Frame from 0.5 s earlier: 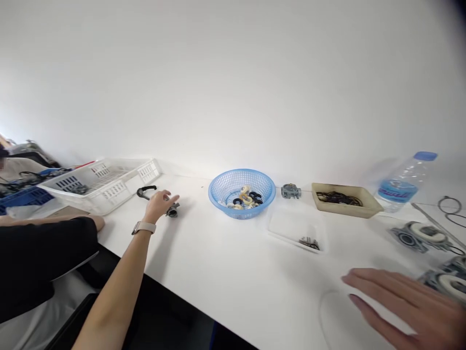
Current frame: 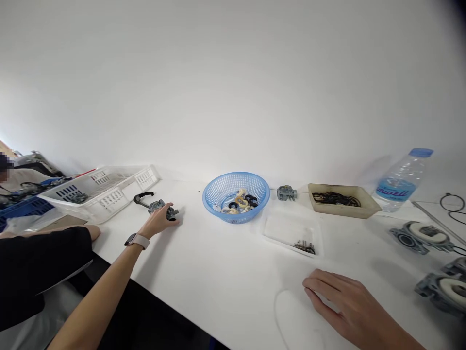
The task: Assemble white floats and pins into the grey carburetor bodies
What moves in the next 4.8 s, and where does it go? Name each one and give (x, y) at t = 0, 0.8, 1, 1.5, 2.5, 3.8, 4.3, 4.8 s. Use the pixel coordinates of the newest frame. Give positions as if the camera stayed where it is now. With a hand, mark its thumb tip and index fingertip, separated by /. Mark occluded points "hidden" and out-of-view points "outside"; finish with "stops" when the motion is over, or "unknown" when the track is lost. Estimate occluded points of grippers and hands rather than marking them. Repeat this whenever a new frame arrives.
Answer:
grey carburetor body: (170, 213) (284, 290) (284, 289) (275, 282) (276, 278) stops
left hand: (179, 220)/(173, 204) (277, 312)/(284, 276) (295, 330)/(287, 271) (279, 312)/(280, 261) (278, 309)/(282, 262) (271, 296)/(276, 261) (271, 283)/(276, 265) (281, 289)/(277, 270)
right hand: (312, 289)/(306, 292) (337, 269)/(329, 276) (337, 270)/(328, 276) (321, 244)/(321, 251) (224, 214)/(227, 211) (280, 292)/(269, 264) (312, 239)/(307, 235) (308, 243)/(297, 243)

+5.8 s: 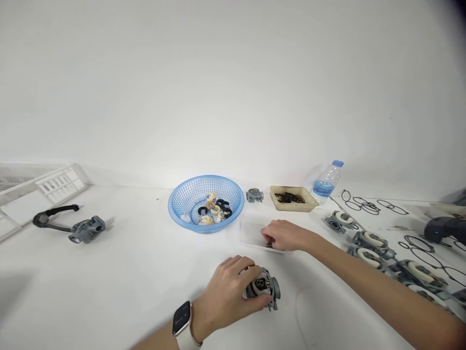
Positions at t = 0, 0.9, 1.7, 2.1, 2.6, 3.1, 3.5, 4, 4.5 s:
right hand: (279, 243)/(272, 245) (271, 267)/(267, 267) (268, 269)/(268, 269) (269, 268)/(265, 270) (277, 296)/(271, 280) (274, 291)/(270, 280) (274, 294)/(273, 284) stops

